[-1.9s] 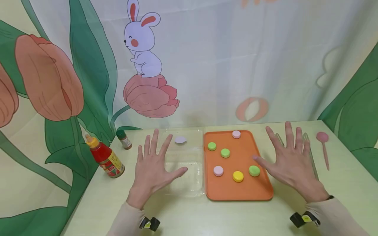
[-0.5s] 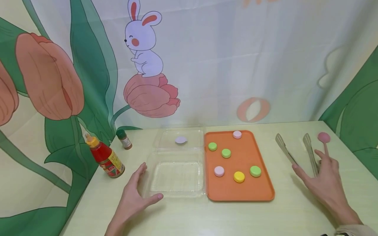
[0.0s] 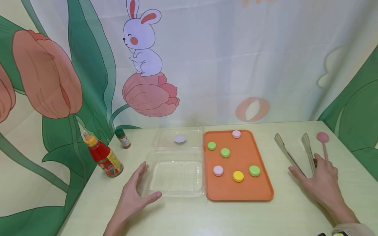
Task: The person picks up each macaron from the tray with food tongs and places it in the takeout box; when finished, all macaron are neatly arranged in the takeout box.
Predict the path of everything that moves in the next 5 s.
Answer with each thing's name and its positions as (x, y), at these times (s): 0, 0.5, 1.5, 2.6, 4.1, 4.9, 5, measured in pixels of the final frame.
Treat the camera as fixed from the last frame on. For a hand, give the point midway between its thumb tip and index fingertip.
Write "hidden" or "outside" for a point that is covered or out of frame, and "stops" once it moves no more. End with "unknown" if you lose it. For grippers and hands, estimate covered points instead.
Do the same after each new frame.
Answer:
metal food tongs: (301, 158) (300, 158) (290, 157) (282, 177) (254, 158) (201, 155) (195, 157)
green macaron: (255, 170) (255, 170) (255, 170) (255, 170) (228, 148) (179, 153) (175, 155)
right hand: (295, 157) (295, 161) (287, 161) (282, 179) (258, 161) (209, 158) (205, 158)

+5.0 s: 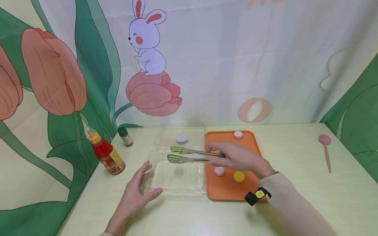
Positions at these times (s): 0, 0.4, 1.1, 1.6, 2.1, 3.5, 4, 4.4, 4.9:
metal food tongs: (197, 156) (188, 159) (185, 163) (185, 161) (191, 153) (251, 142) (248, 150) (247, 155) (248, 158)
green macaron: (177, 154) (167, 159) (167, 165) (167, 168) stops
right hand: (206, 157) (195, 158) (190, 161) (193, 160) (201, 154) (252, 149) (249, 155) (247, 158) (248, 161)

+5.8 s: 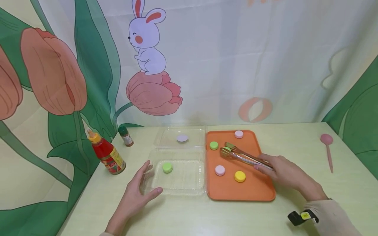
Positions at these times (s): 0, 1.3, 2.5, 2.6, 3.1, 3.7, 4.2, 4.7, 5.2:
metal food tongs: (248, 158) (212, 153) (198, 165) (197, 165) (198, 164) (208, 153) (228, 140) (255, 128) (257, 130)
green macaron: (227, 149) (190, 149) (179, 166) stops
right hand: (249, 162) (219, 158) (208, 167) (207, 166) (208, 166) (218, 161) (234, 151) (258, 141) (258, 141)

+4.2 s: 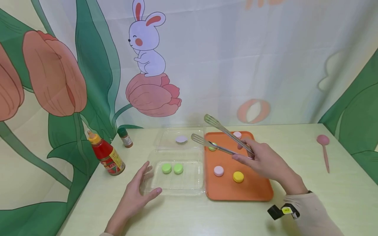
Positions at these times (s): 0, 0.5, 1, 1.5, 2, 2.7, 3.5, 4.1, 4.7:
metal food tongs: (226, 140) (252, 128) (255, 131) (255, 137) (254, 142) (253, 144) (251, 144) (252, 130) (233, 136)
pink macaron: (237, 135) (237, 135) (237, 135) (237, 135) (237, 135) (237, 135) (237, 134) (236, 115) (212, 122)
right hand: (232, 152) (255, 141) (256, 141) (255, 143) (253, 147) (252, 151) (251, 151) (252, 141) (240, 149)

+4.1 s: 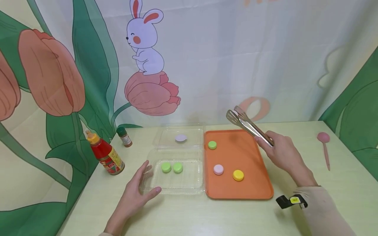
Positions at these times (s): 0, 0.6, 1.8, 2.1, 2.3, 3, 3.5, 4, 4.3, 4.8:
metal food tongs: (252, 128) (233, 134) (207, 163) (207, 163) (206, 163) (218, 145) (245, 128) (266, 142) (269, 160) (267, 179)
pink macaron: (236, 113) (212, 121) (189, 165) (189, 166) stops
right hand: (252, 140) (240, 147) (215, 165) (215, 166) (214, 166) (229, 153) (250, 143) (266, 149) (269, 165) (269, 183)

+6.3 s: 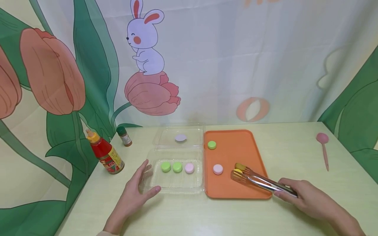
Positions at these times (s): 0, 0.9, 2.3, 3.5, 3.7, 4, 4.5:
metal food tongs: (265, 183) (248, 163) (182, 173) (188, 160) (192, 154) (199, 148) (217, 139)
yellow macaron: (238, 172) (219, 154) (161, 177) (164, 181) stops
right hand: (268, 187) (255, 171) (193, 173) (200, 163) (206, 159) (211, 156) (226, 150)

